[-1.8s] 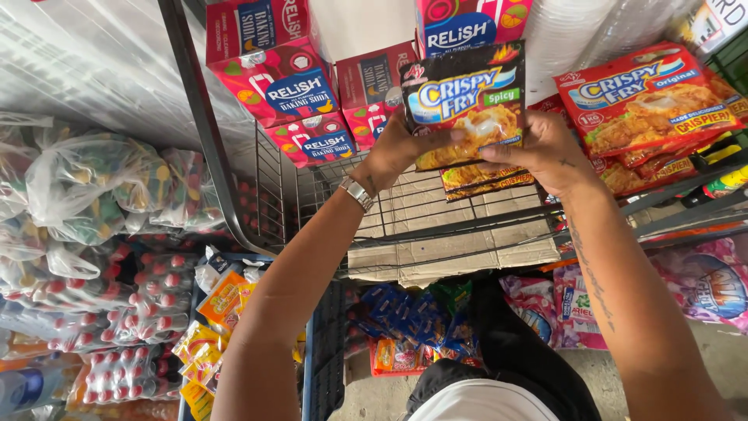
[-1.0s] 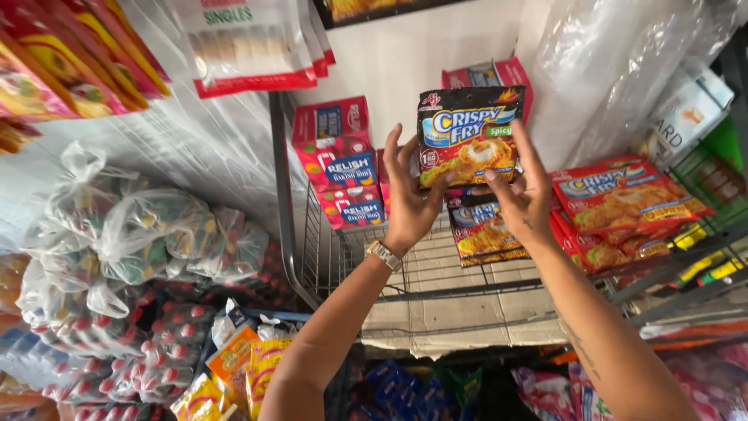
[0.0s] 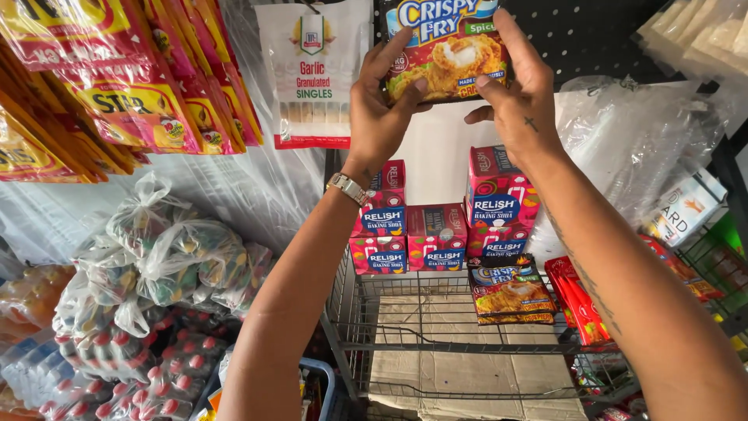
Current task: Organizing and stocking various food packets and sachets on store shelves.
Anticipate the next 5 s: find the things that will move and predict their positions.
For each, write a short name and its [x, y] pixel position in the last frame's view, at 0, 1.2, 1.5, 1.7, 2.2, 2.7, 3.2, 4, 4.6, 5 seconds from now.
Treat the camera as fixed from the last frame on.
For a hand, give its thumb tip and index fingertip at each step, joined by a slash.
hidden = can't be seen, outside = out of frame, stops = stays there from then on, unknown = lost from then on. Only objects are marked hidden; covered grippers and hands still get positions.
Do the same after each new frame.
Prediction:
black Crispy Fry Spicy packet: [445, 41] [440, 42] [451, 77] [448, 104] hidden hidden hidden hidden hidden hidden
black Crispy Fry Spicy packet: [510, 285] [510, 285] [510, 285] [510, 285] [510, 285] [503, 293] [503, 298] [506, 283] [497, 261] [500, 260]
left hand: [425, 81]/[410, 30] [420, 79]/[411, 28] [421, 99]/[411, 56] [429, 138]/[415, 100] [480, 250]/[487, 242] [480, 294]/[474, 283] [480, 297]/[469, 288] [489, 272]/[484, 275] [488, 268]/[486, 266] [486, 263]/[485, 261]
right hand: [480, 82]/[499, 13] [468, 73]/[476, 17] [475, 84]/[483, 64] [492, 117]/[502, 106] [509, 239]/[510, 219] [505, 281]/[503, 267] [511, 299]/[519, 271] [528, 268]/[524, 268] [512, 288]/[514, 272] [512, 287]/[515, 271]

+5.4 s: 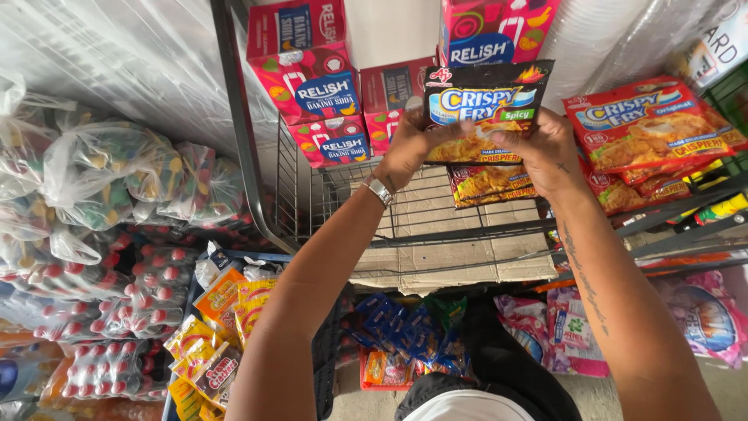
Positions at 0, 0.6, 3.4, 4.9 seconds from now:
black Crispy Fry Spicy packet: [483, 112] outside hidden hidden
black Crispy Fry Spicy packet: [491, 180] [491, 180] [491, 180] [493, 164]
left hand: [467, 128]/[465, 116] [414, 35]/outside outside [473, 164]/[470, 158]
right hand: [497, 136]/[500, 117] [480, 39]/outside outside [501, 171]/[515, 149]

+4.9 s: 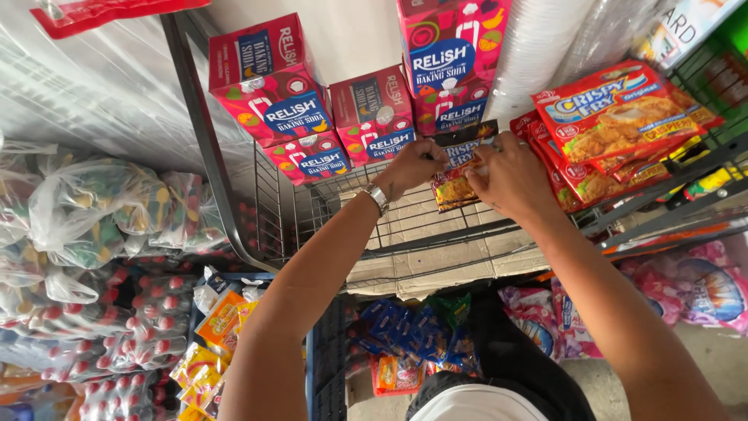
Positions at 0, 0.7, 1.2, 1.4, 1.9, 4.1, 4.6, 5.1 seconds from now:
black Crispy Fry Spicy packet: [462, 167] [465, 147] [479, 155] [475, 154] [471, 143] outside outside hidden
left hand: [445, 168]/[442, 162] [430, 138]/[427, 135] [436, 120]/[444, 101] [436, 119]/[431, 89] [425, 110]/[446, 107] outside outside [311, 16]/outside
right hand: [471, 174]/[482, 150] [490, 150]/[517, 103] [517, 133]/[538, 101] [517, 138]/[512, 126] [515, 127]/[510, 108] outside unknown

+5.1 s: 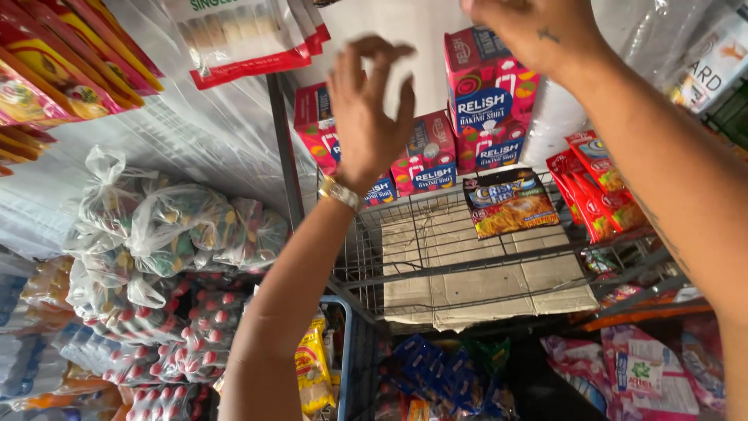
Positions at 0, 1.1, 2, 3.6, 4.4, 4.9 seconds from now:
black Crispy Fry Spicy packet: [510, 201] [525, 211] [542, 194] [468, 110] outside outside
left hand: [405, 80]/[407, 48] [489, 193]/[494, 185] [527, 169]/[526, 174] [429, 99]/[439, 76] outside outside
right hand: [479, 5]/[490, 8] [523, 207]/[534, 163] [550, 170]/[540, 174] [507, 61]/[512, 53] unknown

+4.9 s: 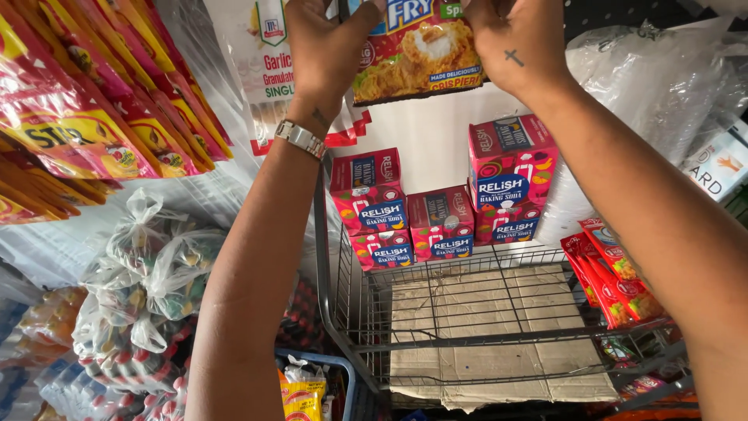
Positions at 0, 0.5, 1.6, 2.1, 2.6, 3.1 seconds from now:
black Crispy Fry Spicy packet: [415, 37] [420, 39] [433, 38] stops
left hand: outside [380, 8]/outside [414, 39]/outside [454, 51]/outside stops

